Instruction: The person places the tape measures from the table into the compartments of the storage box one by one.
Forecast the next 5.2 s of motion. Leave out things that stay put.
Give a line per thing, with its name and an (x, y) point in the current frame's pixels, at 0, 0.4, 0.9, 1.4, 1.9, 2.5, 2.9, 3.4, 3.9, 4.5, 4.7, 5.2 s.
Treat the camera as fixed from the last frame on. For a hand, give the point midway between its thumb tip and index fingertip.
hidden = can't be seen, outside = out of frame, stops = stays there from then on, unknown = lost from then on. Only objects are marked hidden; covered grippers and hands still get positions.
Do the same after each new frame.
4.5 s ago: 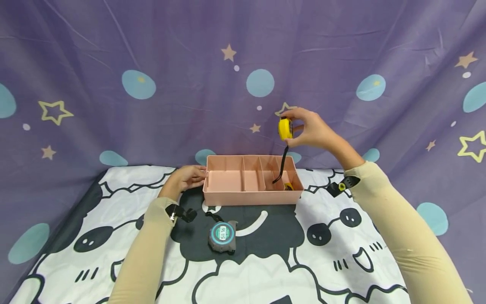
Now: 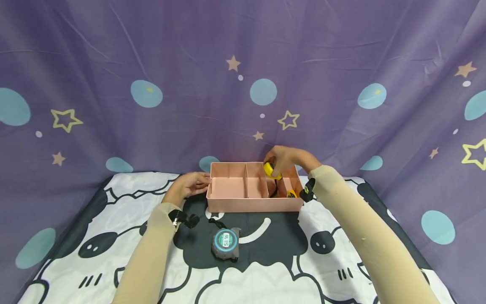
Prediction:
yellow tape measure: (272, 171) (272, 174) (273, 175) (274, 175) (274, 176) (274, 176) (274, 176) (273, 177) stops

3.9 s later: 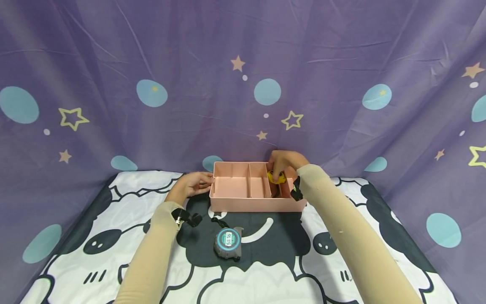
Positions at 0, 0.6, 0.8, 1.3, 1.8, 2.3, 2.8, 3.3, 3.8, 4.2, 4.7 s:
yellow tape measure: (277, 177) (277, 178) (277, 179) (277, 180) (278, 183) (278, 184) (278, 185) (277, 186) (277, 187) stops

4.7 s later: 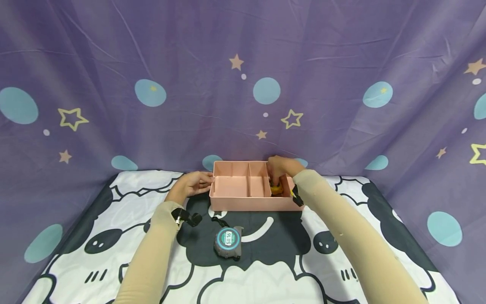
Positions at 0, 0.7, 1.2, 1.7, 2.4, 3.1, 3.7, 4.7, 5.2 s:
right hand: (267, 180) (266, 183) (268, 185) (269, 182) (268, 170) (259, 161) (234, 190) (218, 244) (217, 246)

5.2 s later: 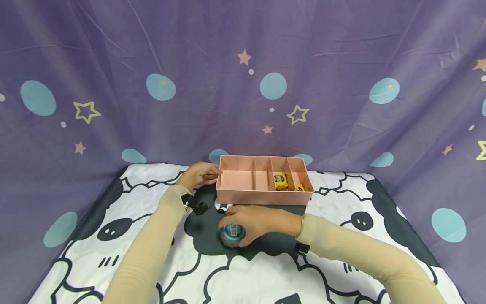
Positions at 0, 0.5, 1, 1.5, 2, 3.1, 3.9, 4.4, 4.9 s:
gray and teal tape measure: (233, 234) (233, 234) (232, 235) (232, 235) (232, 236) (235, 237) (240, 233) (244, 223) (247, 215)
right hand: (224, 237) (224, 238) (224, 240) (223, 242) (223, 242) (227, 245) (233, 239) (236, 230) (238, 222)

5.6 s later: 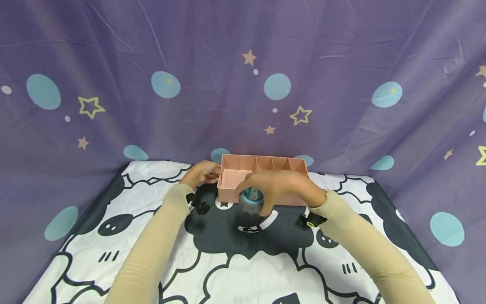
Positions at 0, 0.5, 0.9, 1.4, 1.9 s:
gray and teal tape measure: (252, 199) (255, 184) (255, 169) (255, 152) (255, 142)
right hand: (244, 206) (246, 191) (246, 177) (246, 160) (247, 149)

